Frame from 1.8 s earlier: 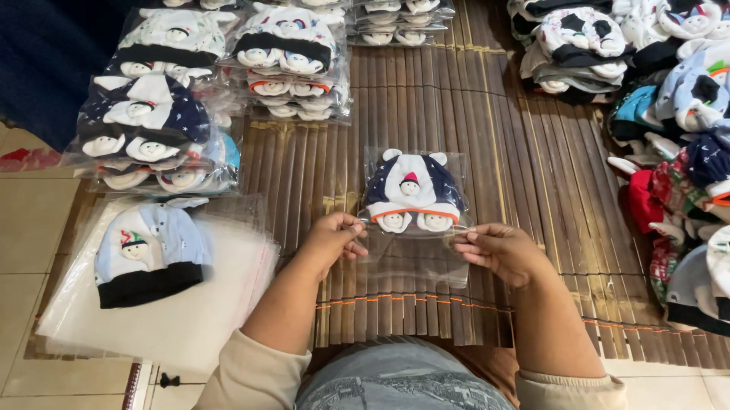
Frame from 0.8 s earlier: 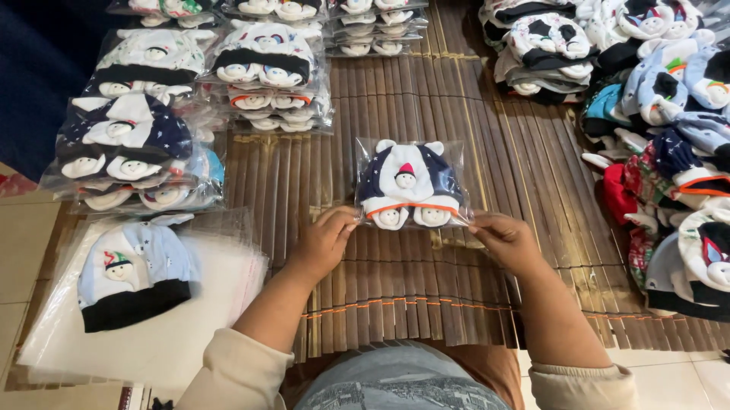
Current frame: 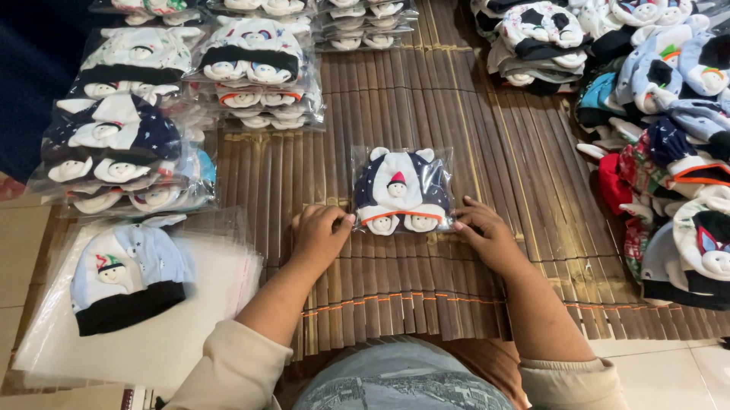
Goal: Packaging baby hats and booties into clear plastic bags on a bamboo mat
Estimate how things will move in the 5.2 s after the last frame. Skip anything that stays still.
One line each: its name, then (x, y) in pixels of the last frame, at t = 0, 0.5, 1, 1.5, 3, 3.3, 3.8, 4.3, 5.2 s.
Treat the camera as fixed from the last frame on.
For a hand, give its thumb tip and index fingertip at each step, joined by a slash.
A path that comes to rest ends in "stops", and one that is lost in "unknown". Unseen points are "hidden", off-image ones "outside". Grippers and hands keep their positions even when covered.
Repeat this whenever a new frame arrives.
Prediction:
left hand: (351, 219)/(346, 217) (350, 215)/(342, 220) (349, 195)/(345, 200) (346, 195)/(339, 200) (389, 177)/(382, 154) (388, 177)/(382, 153) (387, 179)/(383, 153) (389, 179)/(382, 154) (373, 170)/(373, 149)
right hand: (454, 226)/(455, 227) (456, 222)/(460, 222) (447, 193)/(453, 197) (449, 194)/(457, 195) (393, 180)/(397, 157) (392, 179)/(396, 158) (391, 179)/(396, 160) (391, 179)/(397, 161) (409, 167)/(409, 149)

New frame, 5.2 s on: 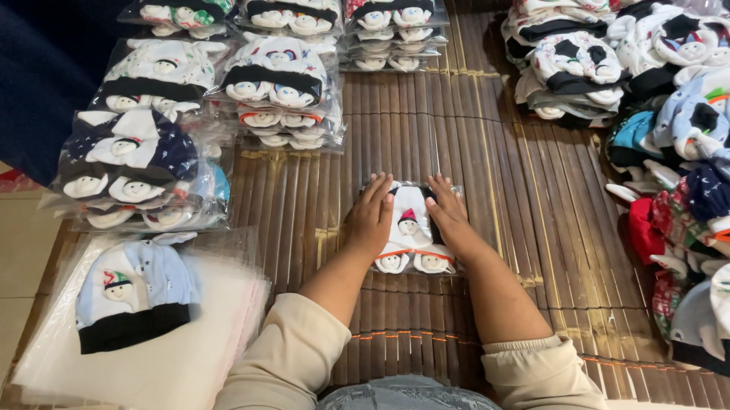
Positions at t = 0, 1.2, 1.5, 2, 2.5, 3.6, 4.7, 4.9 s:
clear bag with navy and white hat set: (411, 227) (403, 227) (403, 239) (353, 228) (286, 192) (282, 191) (358, 210) (378, 209)
left hand: (391, 198)/(392, 176) (353, 245)/(352, 252) (361, 234)/(355, 231) (315, 225)/(307, 213) (242, 196)/(230, 183) (314, 205)/(294, 172) (373, 241)/(379, 207) (398, 251)/(405, 213)
right hand: (428, 197)/(429, 177) (403, 275)/(396, 233) (404, 290)/(395, 249) (400, 306)/(395, 255) (405, 298)/(398, 263) (405, 292)/(401, 258) (423, 215)/(401, 222) (417, 213)/(423, 211)

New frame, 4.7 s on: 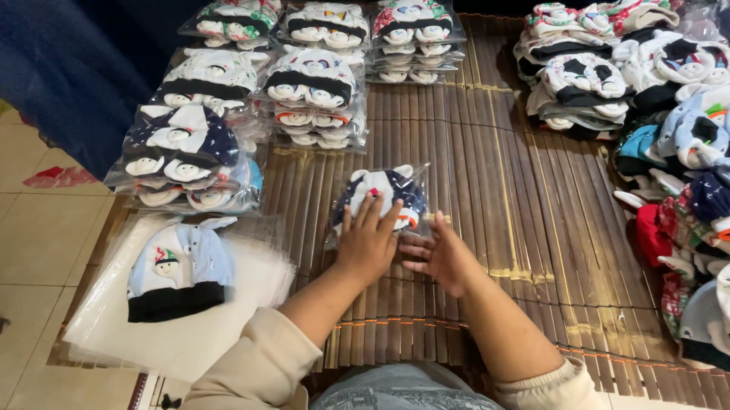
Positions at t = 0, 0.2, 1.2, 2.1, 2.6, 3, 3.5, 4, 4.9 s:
clear bag with navy and white hat set: (380, 204) (399, 204) (414, 115) (409, 108) (408, 108) (402, 112) stops
white baby hat with black brim: (583, 82) (583, 82) (583, 82) (583, 82) (583, 82) (583, 82) (583, 82) (578, 77) (609, 23)
left hand: (393, 235)/(400, 202) (417, 244)/(425, 207) (411, 235)/(398, 200) (412, 235)/(398, 200) (414, 238)/(397, 201) (411, 238)/(396, 201) stops
right hand: (442, 209)/(420, 219) (436, 209)/(441, 209) (445, 108)/(452, 108) (387, 150)/(392, 110) (381, 143)/(390, 111) (401, 127)/(414, 88) (594, 118)/(595, 69) (590, 98)/(579, 88) (620, 28)/(614, 16)

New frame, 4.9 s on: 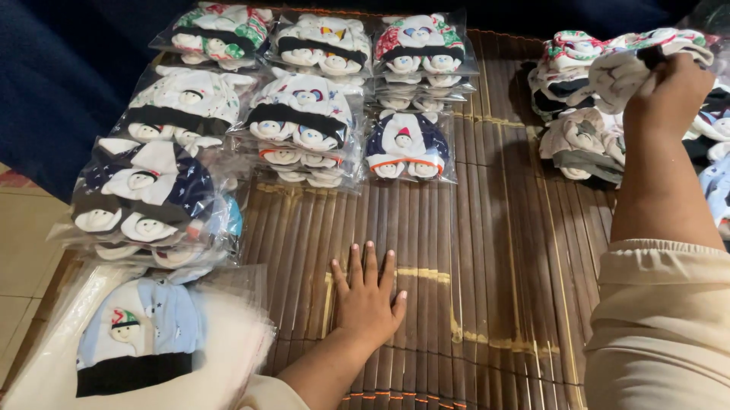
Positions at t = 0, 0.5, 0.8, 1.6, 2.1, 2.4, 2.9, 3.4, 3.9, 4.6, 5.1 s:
white baby hat with black brim: (650, 66) (468, 162) (430, 247) (415, 273) (416, 279) (416, 279) (411, 283) (414, 284) (416, 291) (426, 273) (418, 271)
white snowman baby bootie: hidden hidden (456, 250) (443, 276) (499, 271) (488, 271) stops
white snowman baby bootie: hidden hidden (412, 240) (394, 266) (361, 248) (343, 261) (336, 264) stops
left hand: (403, 294)/(388, 252) (402, 294)/(388, 254) (390, 283)/(380, 250) (402, 307)/(406, 266) (339, 258)/(343, 238) (338, 281)/(350, 257) (382, 315)/(377, 284) (389, 314)/(393, 307) (387, 311)/(393, 305) (366, 270)/(374, 251) (387, 297)/(408, 282)
right hand: (662, 74)/(658, 60) (475, 165)/(472, 159) (412, 277)/(412, 262) (421, 320)/(425, 278) (531, 282)/(520, 273) (489, 304)/(480, 279) (461, 319)/(466, 293) (452, 317)/(448, 308) (448, 321)/(438, 309) (491, 300)/(467, 278) (457, 316)/(441, 282)

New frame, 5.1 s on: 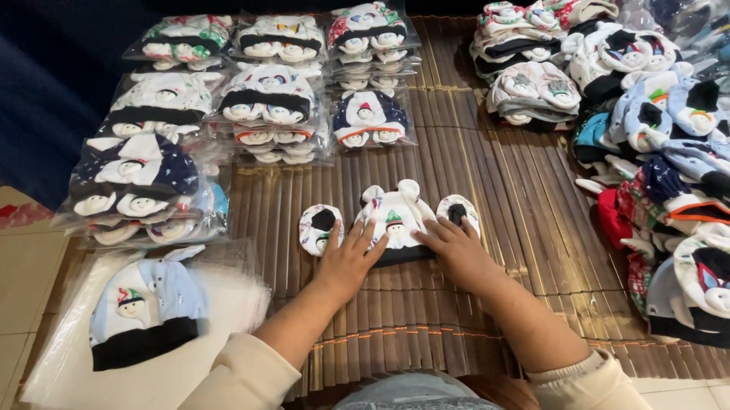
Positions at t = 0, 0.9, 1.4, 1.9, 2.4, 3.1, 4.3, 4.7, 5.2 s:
white snowman baby bootie: (457, 216) (459, 220) (476, 221) (496, 223) (401, 257) (416, 253) (420, 250) (418, 252) (411, 256)
left hand: (369, 252)/(386, 234) (387, 259)/(407, 225) (395, 257)/(395, 241) (389, 253)/(395, 241) (384, 243)/(390, 232) (390, 250)/(398, 230) (380, 246)/(395, 233) (378, 241)/(385, 233) (375, 243)/(383, 220)
right hand: (436, 265)/(417, 236) (460, 258)/(453, 230) (486, 241)/(486, 224) (520, 230)/(514, 226) (405, 282)/(391, 271) (415, 270)/(409, 252) (439, 254)/(432, 240) (437, 249)/(432, 239) (407, 238)/(404, 213)

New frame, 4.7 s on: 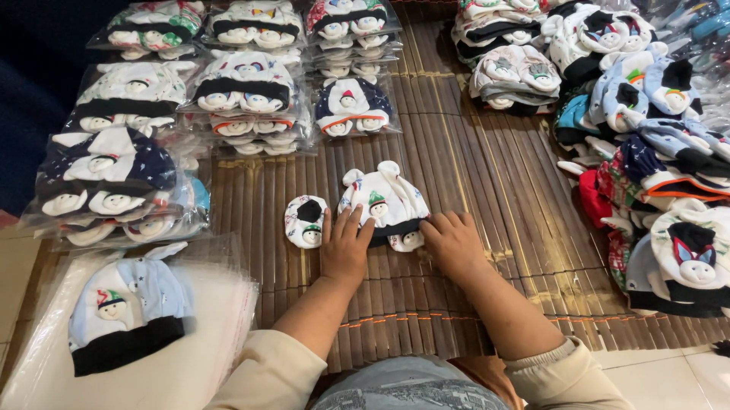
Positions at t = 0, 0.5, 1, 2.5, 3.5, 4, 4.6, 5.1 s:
white snowman baby bootie: (306, 221) (306, 221) (302, 224) (463, 195) (380, 237) (378, 234) (372, 236) (383, 242)
left hand: (367, 228)/(373, 220) (363, 231)/(371, 207) (314, 249)/(309, 219) (378, 235)/(379, 213) (366, 217)/(367, 215) (366, 223)/(369, 212) (370, 225)/(373, 216) (364, 236)/(372, 221)
right hand: (426, 234)/(420, 224) (396, 224)/(391, 199) (312, 257)/(304, 219) (463, 209)/(471, 191) (383, 252)/(369, 231) (383, 247)/(380, 225) (376, 261)/(375, 237) (423, 235)/(415, 218)

